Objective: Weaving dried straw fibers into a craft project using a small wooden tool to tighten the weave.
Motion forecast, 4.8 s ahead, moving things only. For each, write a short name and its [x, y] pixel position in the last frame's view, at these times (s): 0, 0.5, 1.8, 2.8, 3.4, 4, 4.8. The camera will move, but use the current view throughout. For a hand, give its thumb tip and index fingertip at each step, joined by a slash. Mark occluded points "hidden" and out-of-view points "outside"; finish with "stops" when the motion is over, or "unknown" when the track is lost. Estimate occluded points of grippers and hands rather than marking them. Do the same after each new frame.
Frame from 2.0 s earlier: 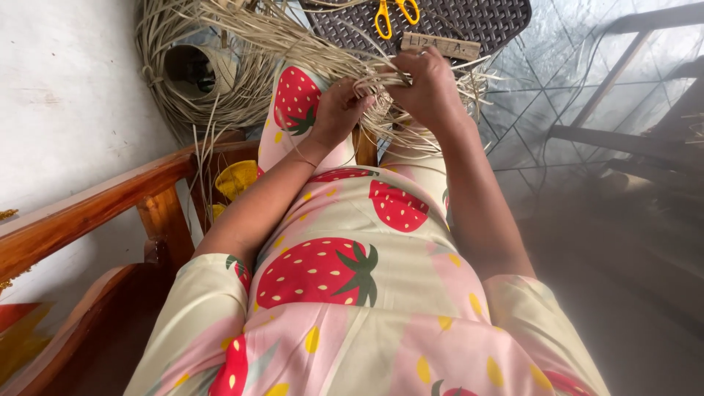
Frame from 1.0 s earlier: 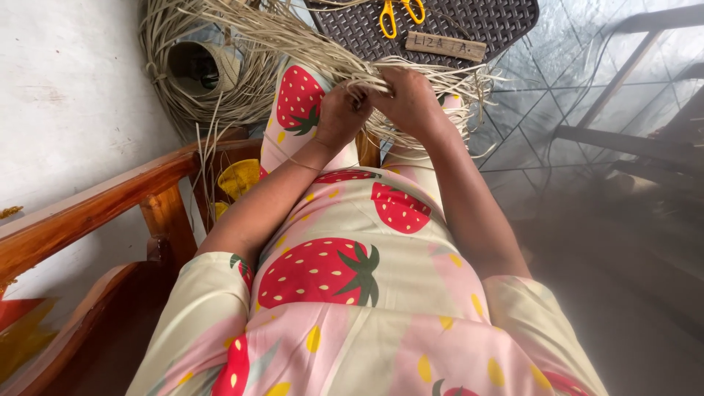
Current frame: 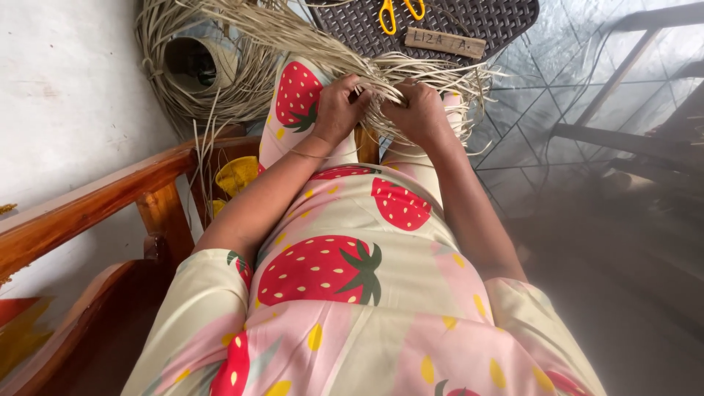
partly woven straw piece: [376, 99] [377, 99] [379, 105] [377, 102] [371, 97] [385, 95] [386, 83]
left hand: [374, 95]/[365, 89] [369, 102]/[369, 87] [377, 100]/[360, 105] [306, 39]/[307, 50] [261, 46]/[249, 34] [388, 121]/[390, 70] [368, 49]/[354, 13]
right hand: [380, 106]/[390, 111] [380, 99]/[379, 91] [405, 110]/[424, 90] [390, 146]/[394, 149] [384, 143]/[392, 139] [429, 163]/[444, 162] [449, 46]/[448, 33]

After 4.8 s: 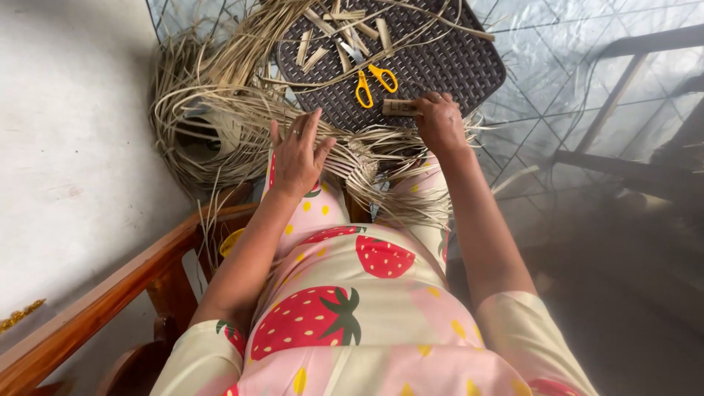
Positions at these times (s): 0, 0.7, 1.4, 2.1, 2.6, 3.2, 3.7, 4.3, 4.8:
flat wooden tool: [416, 108] [418, 100] [410, 104] [417, 106] [417, 106] [418, 102] [421, 105] [416, 104] [420, 94]
single long straw strand: hidden hidden hidden hidden hidden hidden hidden [244, 91] [207, 107]
left hand: [336, 140]/[321, 110] [246, 127]/[225, 122] [91, 143]/[80, 129] [199, 168]/[191, 151] [272, 98]/[292, 80] [235, 111]/[223, 88] [284, 80]/[283, 75] [234, 79]/[240, 93] [145, 98]/[157, 101]
right hand: [416, 116]/[413, 105] [416, 117]/[422, 100] [410, 122]/[417, 100] [413, 122]/[422, 105] [409, 123]/[421, 108] [408, 126]/[424, 111] [410, 125]/[425, 112] [406, 126]/[421, 111] [411, 106]/[417, 94]

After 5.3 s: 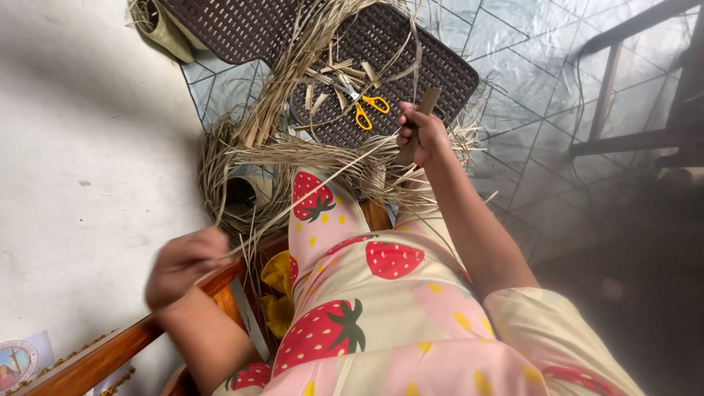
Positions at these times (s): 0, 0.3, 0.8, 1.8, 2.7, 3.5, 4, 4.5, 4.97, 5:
flat wooden tool: [418, 125] [419, 132] [400, 136] [470, 140] [477, 140] [493, 134] [454, 159] [385, 150] [362, 126] [363, 122]
single long straw strand: [319, 187] [253, 157] [435, 186] [450, 170] [402, 172] [408, 170] [398, 175] [371, 180] [356, 173] [355, 174]
left hand: [218, 266]/[218, 270] [85, 223]/[68, 213] [336, 153]/[341, 127] [425, 175]/[428, 180] [338, 175]/[344, 172] [349, 184]/[348, 182] [355, 180]/[356, 180] [369, 191]/[363, 190] [353, 190]/[352, 200] [352, 192]/[352, 202]
right hand: [408, 110]/[403, 104] [409, 120]/[407, 113] [384, 128]/[382, 123] [462, 121]/[454, 129] [481, 118]/[456, 129] [484, 121]/[478, 120] [441, 141]/[422, 156] [373, 160]/[376, 173] [351, 130]/[365, 146] [354, 125]/[367, 142]

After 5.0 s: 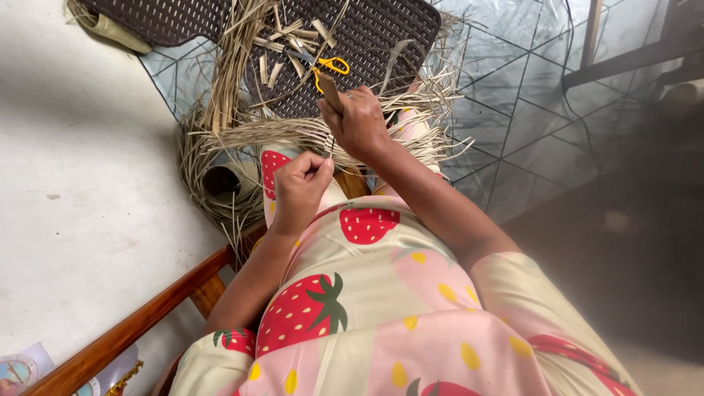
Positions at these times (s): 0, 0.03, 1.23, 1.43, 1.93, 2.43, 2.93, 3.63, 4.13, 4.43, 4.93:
flat wooden tool: [332, 97] [333, 92] [366, 114] [339, 145] [448, 56] [321, 128] [446, 61] [409, 59] [334, 146] [376, 93] [334, 134]
single long straw strand: [332, 147] [332, 149] [348, 164] [335, 163] [358, 145] [332, 159] [355, 134] [355, 137] [330, 161] [343, 148] [323, 156]
left hand: [331, 165]/[332, 176] [330, 168]/[331, 179] [331, 164]/[337, 162] [328, 164]/[329, 168] [304, 161]/[303, 165] [323, 156]/[320, 171] [307, 165]/[305, 168] [318, 175]/[316, 182] [323, 161]/[326, 169] [310, 172]/[307, 183] [319, 156]/[315, 169]
right hand: [321, 102]/[338, 118] [323, 97]/[340, 113] [354, 111]/[356, 132] [329, 147]/[351, 161] [433, 55]/[440, 75] [320, 136]/[343, 145] [434, 64]/[432, 81] [401, 64]/[406, 87] [326, 147]/[334, 161] [384, 111]/[391, 122] [318, 139]/[329, 143]

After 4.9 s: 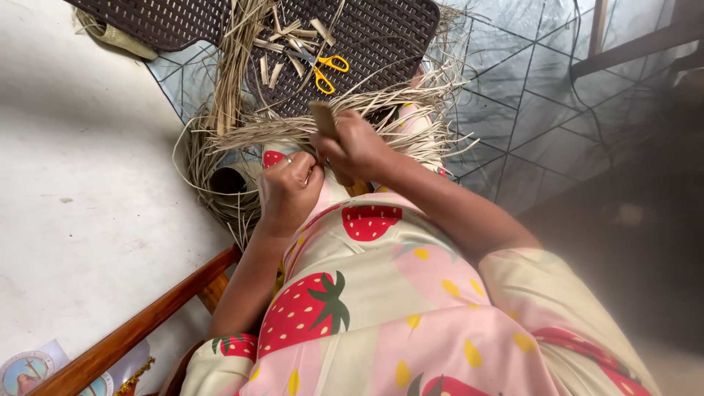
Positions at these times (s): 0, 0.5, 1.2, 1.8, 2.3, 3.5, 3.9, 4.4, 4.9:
flat wooden tool: [332, 137] [361, 83] [417, 63] [348, 164] [468, 47] [388, 76] [330, 146] [382, 75] [382, 99]
single long straw strand: [321, 161] [319, 144] [364, 152] [329, 166] [380, 165] [361, 172] [333, 178] [364, 163] [333, 154]
left hand: [317, 161]/[313, 175] [282, 164]/[275, 154] [323, 213]/[329, 215] [318, 162]/[324, 161] [317, 229]/[325, 236] [320, 185]/[325, 177] [328, 179]/[333, 191] [319, 213]/[322, 226] [315, 172]/[312, 177]
right hand: [316, 143]/[328, 146] [359, 97]/[374, 107] [409, 59]/[420, 86] [314, 153]/[324, 153] [456, 32]/[454, 51] [368, 76]/[373, 94] [315, 151]/[335, 174] [377, 85]/[391, 104] [372, 98]/[363, 99]

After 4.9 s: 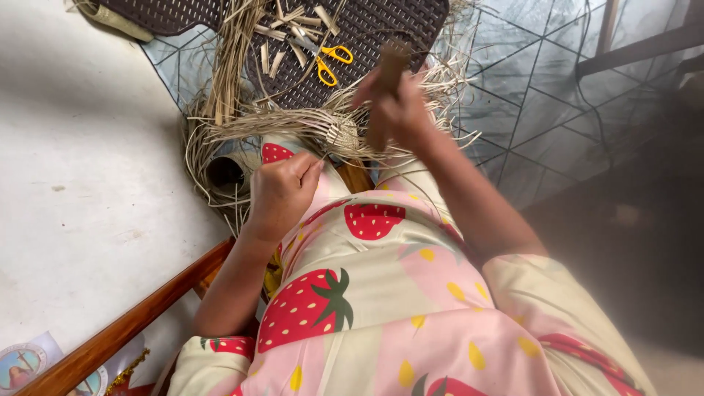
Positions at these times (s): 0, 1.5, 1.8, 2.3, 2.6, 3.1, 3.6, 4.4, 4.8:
flat wooden tool: [386, 93] [467, 60] [423, 80] [358, 109] [385, 87] [415, 42] [317, 127] [383, 77] [357, 96]
single long straw strand: [336, 148] [193, 144] [252, 146] [342, 150] [367, 136] [366, 69] [318, 146] [349, 148] [342, 148]
left hand: [317, 167]/[314, 171] [76, 172]/[70, 163] [247, 142]/[235, 140] [357, 167]/[358, 166] [340, 162]/[340, 160] [328, 154]/[327, 156] [326, 156]/[323, 159] [325, 164]/[330, 159] [319, 167]/[325, 166]
right hand: [376, 92]/[367, 93] [455, 99]/[451, 91] outside [351, 118]/[361, 119] [386, 94]/[394, 94] [419, 44]/[411, 45] [313, 135]/[328, 135] [375, 88]/[374, 95] [362, 99]/[377, 115]

